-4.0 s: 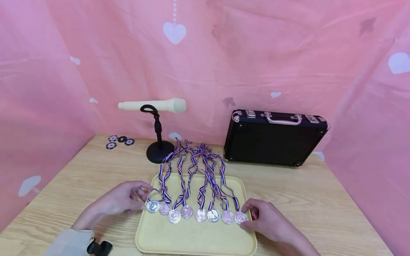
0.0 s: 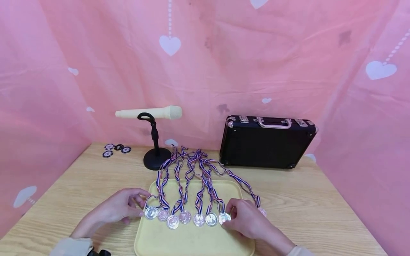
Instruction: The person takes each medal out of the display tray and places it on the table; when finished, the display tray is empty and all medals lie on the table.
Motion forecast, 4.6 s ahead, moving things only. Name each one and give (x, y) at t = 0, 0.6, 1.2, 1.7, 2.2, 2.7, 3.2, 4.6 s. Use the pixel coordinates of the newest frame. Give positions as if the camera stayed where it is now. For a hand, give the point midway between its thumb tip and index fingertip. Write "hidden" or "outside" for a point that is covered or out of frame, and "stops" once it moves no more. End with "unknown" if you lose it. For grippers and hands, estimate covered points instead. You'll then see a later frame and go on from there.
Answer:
silver medal with striped ribbon: (224, 219) (228, 218) (239, 196) (255, 160) (278, 141) (280, 194) (272, 212) (267, 213)
right hand: (232, 222) (234, 219) (244, 195) (260, 162) (284, 142) (285, 194) (278, 213) (275, 213)

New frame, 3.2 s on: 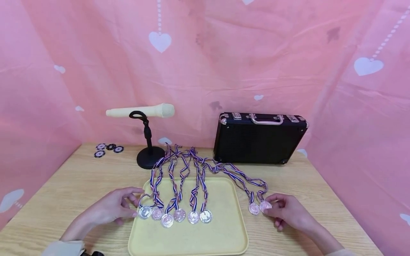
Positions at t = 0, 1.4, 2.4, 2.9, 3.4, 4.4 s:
silver medal with striped ribbon: (206, 216) (206, 216) (206, 216) (207, 214) (213, 213) (248, 153)
right hand: (271, 208) (268, 208) (218, 213) (213, 217) (222, 213) (257, 154)

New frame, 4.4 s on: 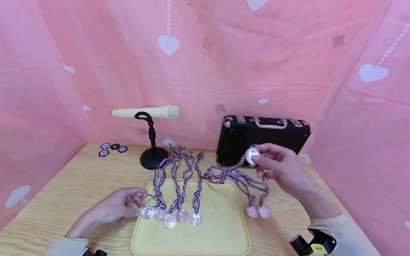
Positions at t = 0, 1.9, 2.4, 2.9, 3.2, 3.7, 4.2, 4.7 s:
silver medal with striped ribbon: (252, 156) hidden (277, 212) stops

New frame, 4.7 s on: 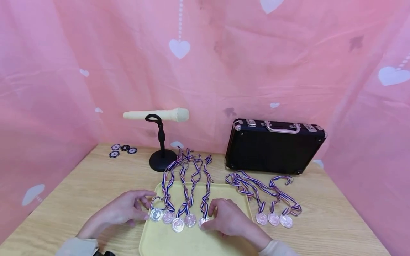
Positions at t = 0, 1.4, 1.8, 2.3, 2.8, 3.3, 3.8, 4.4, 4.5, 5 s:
silver medal with striped ribbon: (204, 223) (227, 188) (264, 168) (339, 163) (320, 196) (308, 216) (302, 220) stops
right hand: (212, 223) (233, 188) (272, 170) (346, 165) unknown

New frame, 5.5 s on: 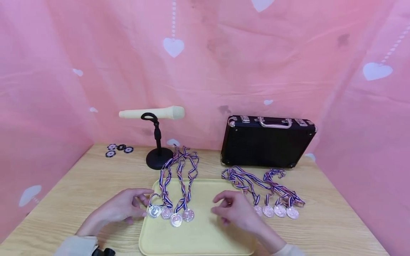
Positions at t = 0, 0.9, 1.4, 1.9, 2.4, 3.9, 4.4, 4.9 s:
silver medal with striped ribbon: (188, 215) (190, 213) (200, 207) (236, 168) (283, 145) (317, 193) (306, 211) (304, 212)
right hand: (220, 207) (195, 215) (205, 209) (240, 171) (288, 146) (322, 196) (314, 211) (310, 212)

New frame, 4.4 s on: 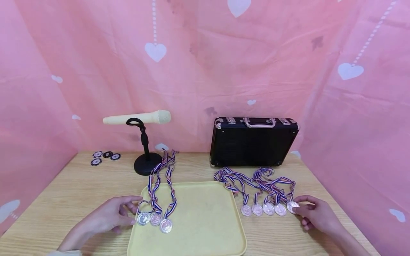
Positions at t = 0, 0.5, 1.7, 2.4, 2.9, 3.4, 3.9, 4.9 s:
silver medal with striped ribbon: (166, 225) (166, 225) (166, 225) (167, 224) (172, 222) (182, 208) (205, 176) (286, 123)
right hand: (300, 206) (297, 207) (187, 213) (173, 226) (179, 227) (186, 209) (209, 176) (290, 126)

